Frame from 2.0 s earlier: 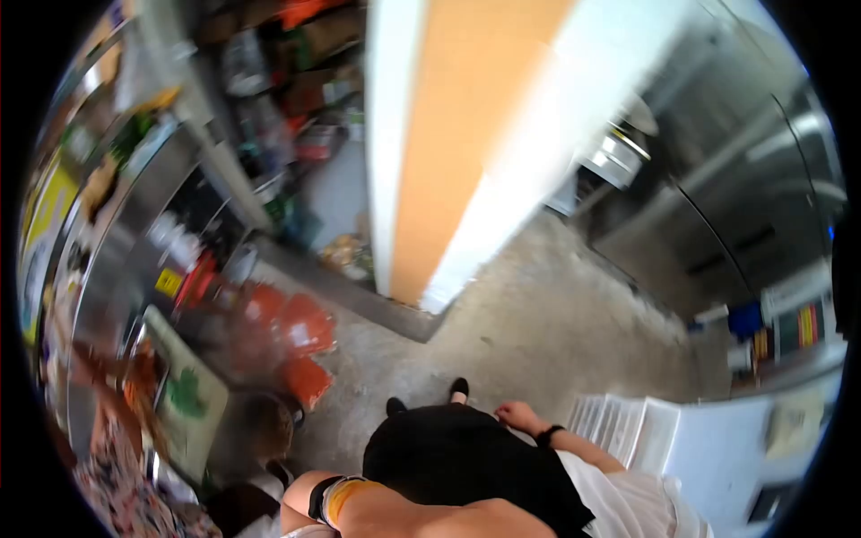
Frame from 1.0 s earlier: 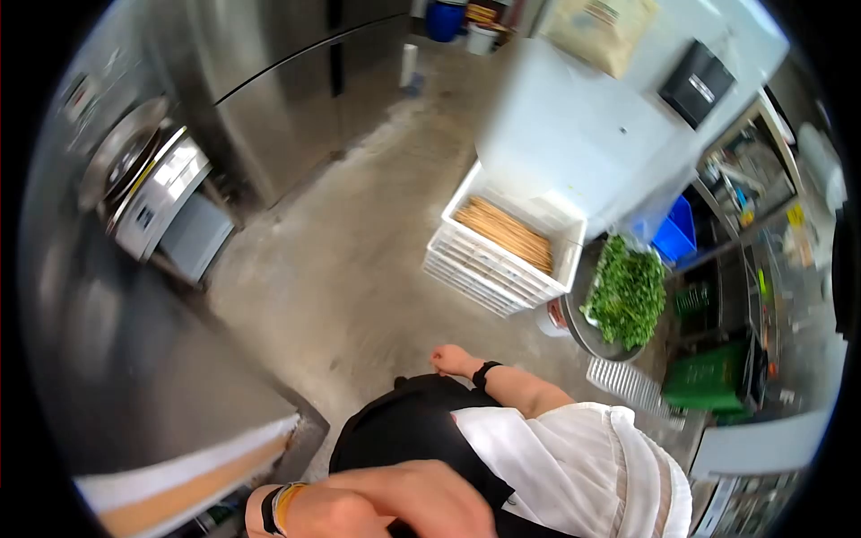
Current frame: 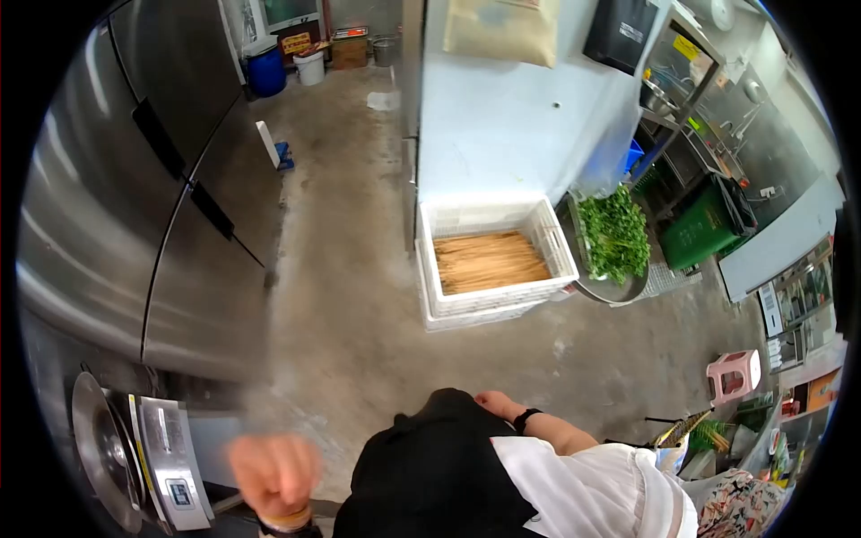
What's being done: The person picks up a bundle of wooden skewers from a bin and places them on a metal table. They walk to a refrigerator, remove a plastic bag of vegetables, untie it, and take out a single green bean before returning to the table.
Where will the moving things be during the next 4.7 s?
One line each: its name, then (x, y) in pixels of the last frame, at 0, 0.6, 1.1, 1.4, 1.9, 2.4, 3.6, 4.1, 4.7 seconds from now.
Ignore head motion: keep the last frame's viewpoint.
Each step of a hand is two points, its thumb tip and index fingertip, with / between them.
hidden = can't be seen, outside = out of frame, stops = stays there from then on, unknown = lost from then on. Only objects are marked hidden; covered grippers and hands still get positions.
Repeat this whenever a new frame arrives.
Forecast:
bundle of wooden skewers: (490, 261) (490, 261) (490, 261) (490, 261) (490, 261) (490, 261) (510, 258) (508, 259) (504, 247)
left hand: (238, 472)/(271, 484) (245, 194)/(241, 206) (299, 128)/(300, 130) (325, 126)/(316, 133) (400, 190)/(406, 197) (466, 234)/(469, 229) (507, 251)/(501, 261) (510, 256)/(500, 262) (488, 248)/(487, 252)
right hand: (474, 404)/(477, 405) (442, 320)/(442, 330) (418, 297)/(415, 300) (352, 427)/(349, 429) (394, 372)/(395, 372) (476, 277)/(486, 283) (517, 254)/(512, 268) (505, 250)/(506, 269) (482, 244)/(498, 262)

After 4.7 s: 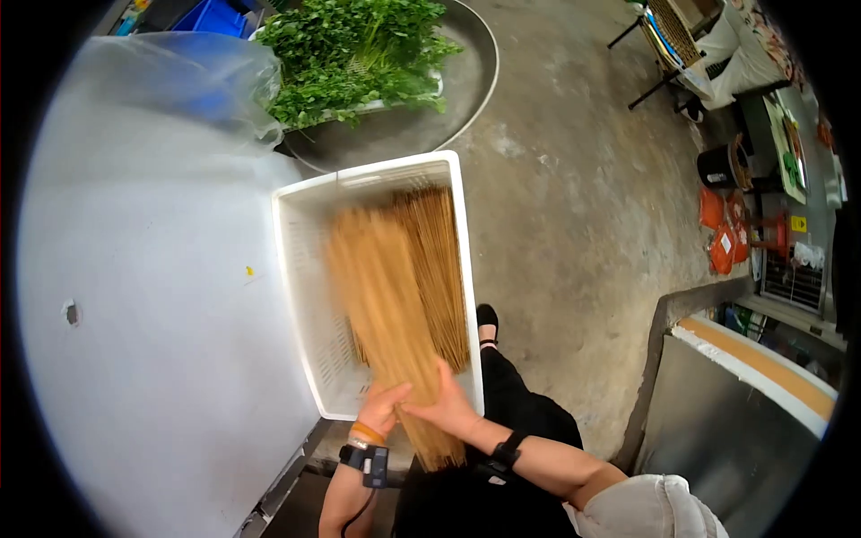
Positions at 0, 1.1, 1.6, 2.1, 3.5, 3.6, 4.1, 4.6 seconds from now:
bundle of wooden skewers: (396, 334) (345, 342) (405, 450) (716, 200) hidden hidden hidden hidden
left hand: (408, 385)/(406, 361) (394, 426)/(364, 389) (457, 535)/(426, 498) (763, 346)/(747, 282) unknown
right hand: (404, 404)/(429, 354) (385, 444)/(387, 373) outside/(447, 488) (735, 375)/(742, 252) unknown

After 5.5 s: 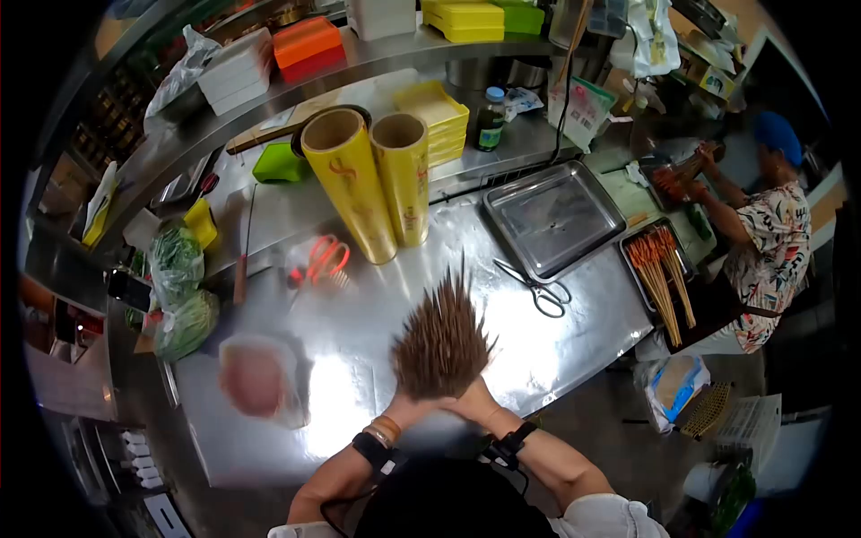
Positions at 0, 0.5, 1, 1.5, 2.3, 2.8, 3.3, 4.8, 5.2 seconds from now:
bundle of wooden skewers: (441, 347) (474, 386) (507, 309) (471, 334) (473, 316) (471, 309) (471, 313) (472, 329) (472, 329)
left hand: (453, 401)/(446, 369) (491, 414)/(497, 415) (511, 379)/(502, 351) (449, 321)/(461, 313) (469, 318)/(493, 292) (481, 341)/(454, 322) (482, 351)/(451, 324) outside/(405, 531) outside
right hand: (431, 404)/(442, 360) (475, 432)/(480, 403) (493, 387)/(500, 343) (437, 309)/(437, 299) (497, 348)/(499, 339) (509, 350)/(527, 332) (518, 358)/(526, 337) (542, 481)/(539, 473) (405, 510)/(403, 501)

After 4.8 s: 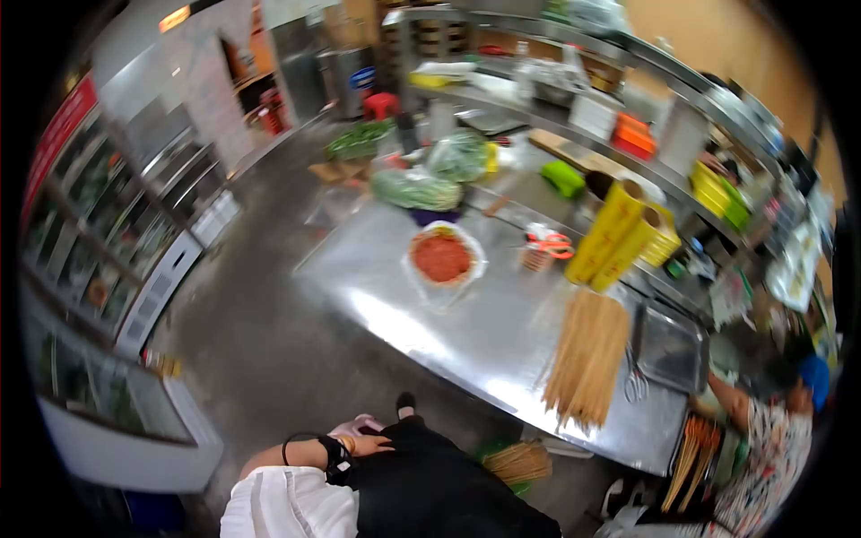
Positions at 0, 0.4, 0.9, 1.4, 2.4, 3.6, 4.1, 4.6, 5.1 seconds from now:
single wooden skewer: hidden hidden hidden (238, 292) (245, 296) (230, 270) (250, 286) (275, 305) (305, 326)
left hand: (387, 453)/(394, 441) (327, 432)/(337, 422) (284, 431)/(288, 428) (221, 367)/(222, 369) (229, 346)/(230, 344) (204, 263)/(208, 263) unknown
right hand: (531, 489)/(531, 485) (449, 413)/(451, 408) (331, 316)/(331, 315) (256, 302)/(258, 303) (247, 315)/(247, 315) (261, 278)/(263, 281) unknown

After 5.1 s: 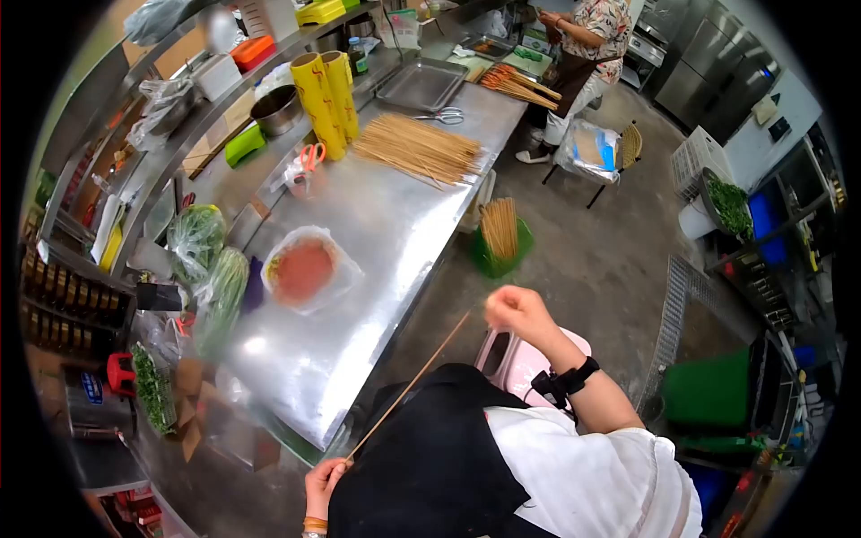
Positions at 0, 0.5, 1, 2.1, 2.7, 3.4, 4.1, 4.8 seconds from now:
single wooden skewer: (410, 385) (412, 399) (400, 419) (395, 422) (372, 339) (400, 117) hidden hidden
left hand: (342, 465)/(348, 466) (344, 467)/(349, 468) (337, 469)/(336, 467) (339, 455)/(339, 456) (303, 395)/(306, 395) (355, 267)/(350, 264) (382, 376)/(382, 379) unknown
right hand: (490, 304)/(490, 307) (488, 324)/(483, 323) (501, 338)/(500, 341) (455, 392)/(442, 387) (498, 274)/(492, 275) (424, 144)/(422, 151) (381, 152)/(379, 156) unknown

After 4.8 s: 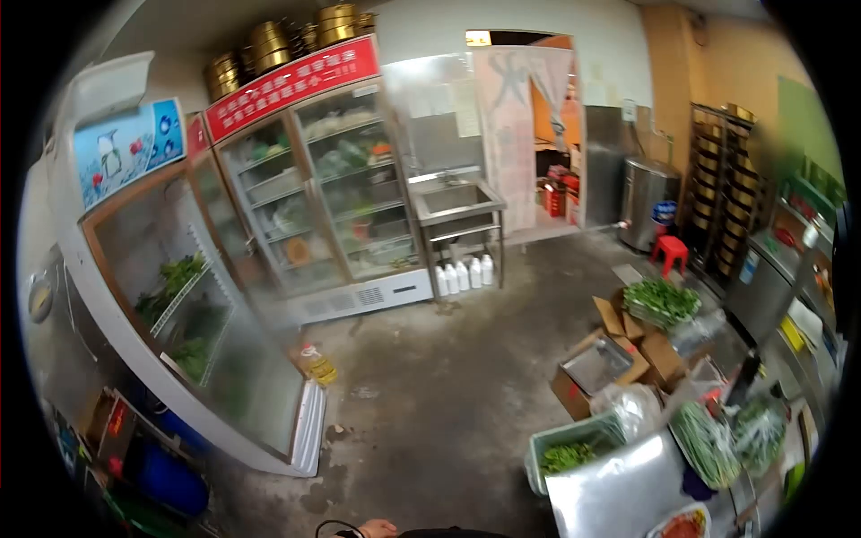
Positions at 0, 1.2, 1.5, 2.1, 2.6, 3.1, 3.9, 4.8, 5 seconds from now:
glass refrigerator door: (354, 188) (354, 188) (354, 188) (353, 176) (353, 163) (326, 138) stops

